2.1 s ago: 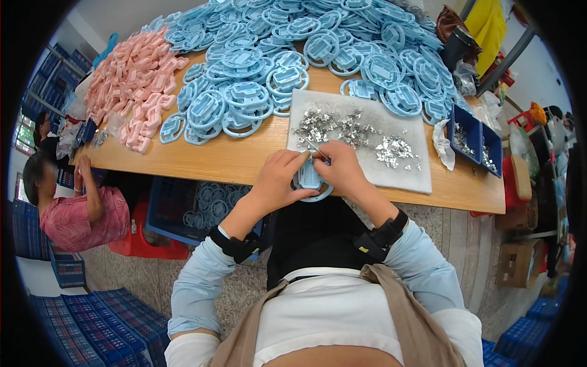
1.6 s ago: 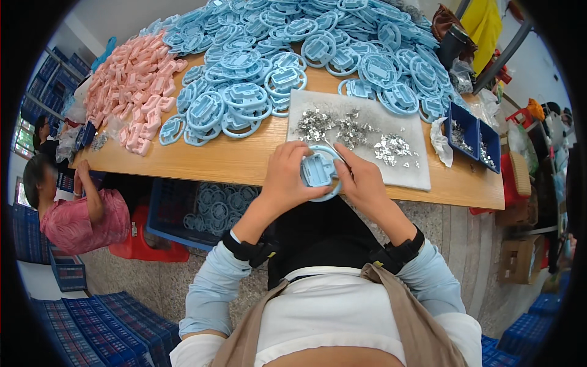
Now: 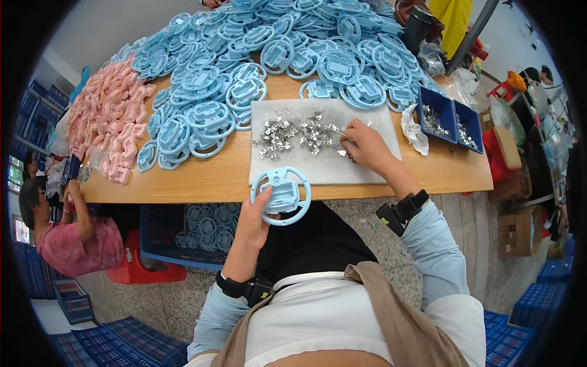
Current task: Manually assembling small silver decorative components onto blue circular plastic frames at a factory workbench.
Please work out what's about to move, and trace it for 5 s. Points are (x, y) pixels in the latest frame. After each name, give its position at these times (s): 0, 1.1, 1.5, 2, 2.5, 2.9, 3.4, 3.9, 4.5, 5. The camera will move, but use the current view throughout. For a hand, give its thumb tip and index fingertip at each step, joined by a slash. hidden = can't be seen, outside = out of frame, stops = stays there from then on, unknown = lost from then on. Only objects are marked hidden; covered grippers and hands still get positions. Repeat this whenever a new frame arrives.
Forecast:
blue circular plastic frame: (281, 195) (286, 194) (284, 192) (291, 183) (284, 186) (283, 186) (284, 186) (283, 186) (283, 198) (303, 205)
small dark-handled screwdriver: (344, 136) (278, 169) (277, 171) (277, 175) (276, 178) hidden hidden hidden (305, 175) (320, 179)
left hand: (269, 191)/(272, 182) (284, 189)/(281, 178) (280, 182)/(277, 175) (287, 175)/(287, 168) (277, 178)/(277, 172) (274, 177)/(276, 172) (275, 178)/(276, 174) (274, 180)/(276, 173) (266, 185)/(278, 183) (296, 191)/(299, 190)
right hand: (346, 142)/(343, 138) (296, 178)/(291, 170) (293, 179)/(290, 176) (299, 173)/(291, 166) (289, 180)/(281, 172) (302, 184)/(291, 165) (307, 198)/(291, 175) (304, 201)/(292, 177) (305, 187)/(300, 178) (320, 191)/(312, 179)

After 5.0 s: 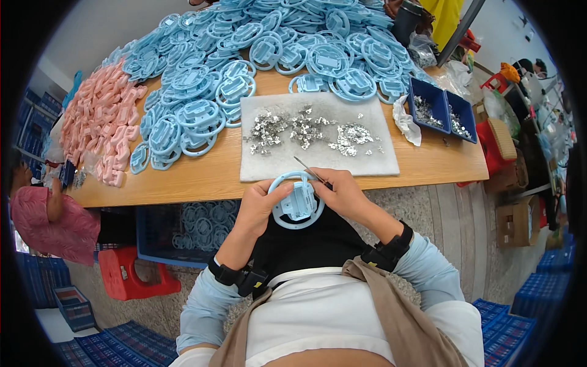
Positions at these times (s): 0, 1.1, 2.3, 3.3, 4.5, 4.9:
blue circular plastic frame: (296, 199) (289, 189) (294, 174) (272, 181) (195, 140) (238, 206)
small dark-handled screwdriver: (313, 172) (326, 112) (299, 144) hidden hidden (266, 222)
left hand: (288, 185)/(292, 184) (286, 173)/(285, 164) (283, 153)/(284, 148) (258, 173)/(268, 165) (179, 192)/(206, 170) (216, 204)/(240, 189)
right hand: (313, 184)/(305, 173) (321, 131)/(327, 134) (302, 158)/(302, 153) (277, 172)/(277, 150) (230, 147)/(220, 141) (273, 196)/(258, 191)

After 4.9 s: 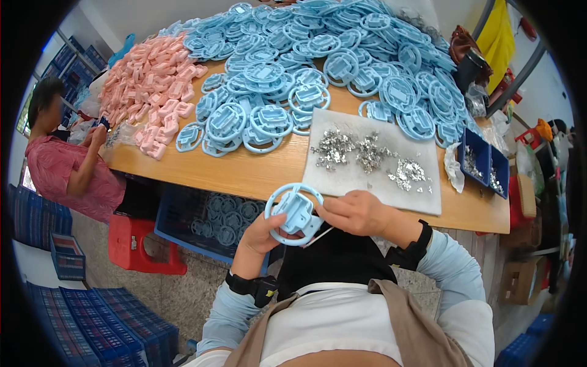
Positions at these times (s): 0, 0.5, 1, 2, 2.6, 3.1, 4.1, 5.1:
blue circular plastic frame: (294, 214) (287, 203) (291, 199) (318, 208) (324, 207) (327, 208) (324, 201) (325, 197)
small dark-handled screwdriver: (321, 235) (331, 165) (335, 170) hidden (338, 197) (340, 183) hidden (365, 185)
left hand: (272, 206)/(295, 196) (269, 202)/(284, 191) (280, 195)/(285, 189) (318, 192)/(318, 186) (324, 189)/(325, 186) (326, 192)/(327, 189) (321, 193)/(322, 188) (317, 190)/(319, 181)
right hand: (332, 212)/(321, 204) (337, 173)/(336, 167) (336, 175)/(335, 170) (332, 199)/(326, 189) (333, 198)/(330, 189) (337, 196)/(333, 187) (348, 213)/(333, 194) (352, 197)/(351, 180)

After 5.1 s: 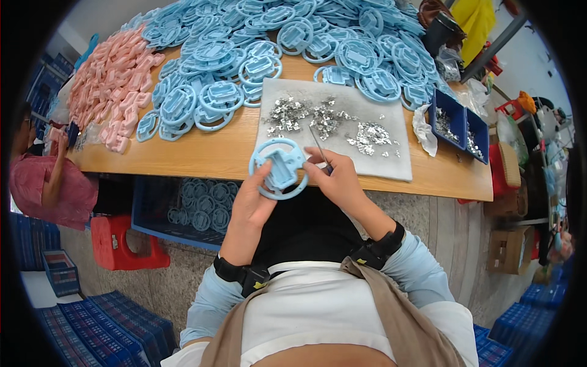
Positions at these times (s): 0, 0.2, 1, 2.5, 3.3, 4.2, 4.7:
blue circular plastic frame: (279, 169) (297, 184) (288, 169) (293, 168) stops
small dark-handled screwdriver: (321, 152) (326, 157) (331, 143) (283, 151) (282, 154) hidden hidden
left hand: (269, 162)/(272, 153) (290, 183)/(296, 173) (279, 161)/(282, 156) (288, 160)/(287, 152) stops
right hand: (308, 167)/(306, 149) (312, 169)/(306, 161) (322, 147)/(325, 144) (299, 155)/(298, 153) (298, 159)/(296, 152) (320, 180)/(304, 156) (309, 181)/(302, 157)

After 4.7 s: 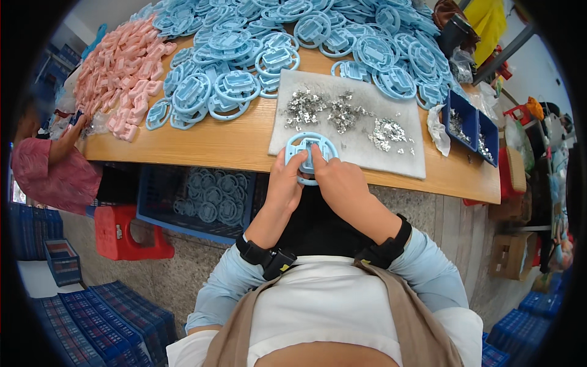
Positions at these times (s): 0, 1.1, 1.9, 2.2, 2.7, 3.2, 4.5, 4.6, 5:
blue circular plastic frame: (310, 158) (311, 183) (303, 175) (308, 175) (311, 178) (314, 178) (282, 183) (267, 188) (199, 193)
small dark-handled screwdriver: hidden (338, 158) (339, 146) (329, 148) (310, 156) (314, 152) (297, 150) (274, 153) (321, 138)
left hand: (304, 152)/(304, 143) (309, 171)/(312, 172) (289, 157)/(298, 158) (298, 157)/(305, 157) (306, 160)/(311, 161) (309, 161)/(315, 161) (267, 169)/(277, 168) (249, 175)/(257, 172) (164, 153)/(158, 153)
right hand: (325, 174)/(318, 149) (333, 172)/(327, 161) (341, 153)/(340, 146) (328, 163)/(325, 158) (327, 165)/(317, 155) (327, 168)/(325, 161) (283, 174)/(281, 154) (265, 181)/(265, 161) (308, 139)/(305, 132)

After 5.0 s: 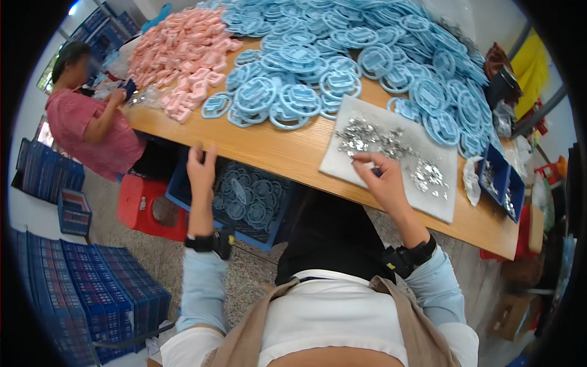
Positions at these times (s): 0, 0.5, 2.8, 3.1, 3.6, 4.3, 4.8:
blue circular plastic frame: (255, 95) (258, 88) (327, 204) (334, 192) (346, 168) (350, 164) (350, 164)
small dark-handled screwdriver: (369, 167) (390, 161) (390, 163) (389, 157) (404, 150) (422, 149) (429, 157)
clump of small silver metal components: hidden hidden hidden hidden (394, 152) (407, 158) (411, 157)
left hand: (215, 144)/(207, 142) (257, 95)/(236, 95) (309, 186)/(318, 184) (319, 171)/(327, 170) (384, 152)/(377, 140) (400, 160)/(402, 163) (410, 164)/(409, 167)
right hand: (358, 166)/(356, 158) (382, 163)/(381, 159) (385, 168)/(386, 167) (382, 164)/(383, 161) (398, 159)/(399, 156) (415, 161)/(408, 150) (417, 167)/(414, 154)

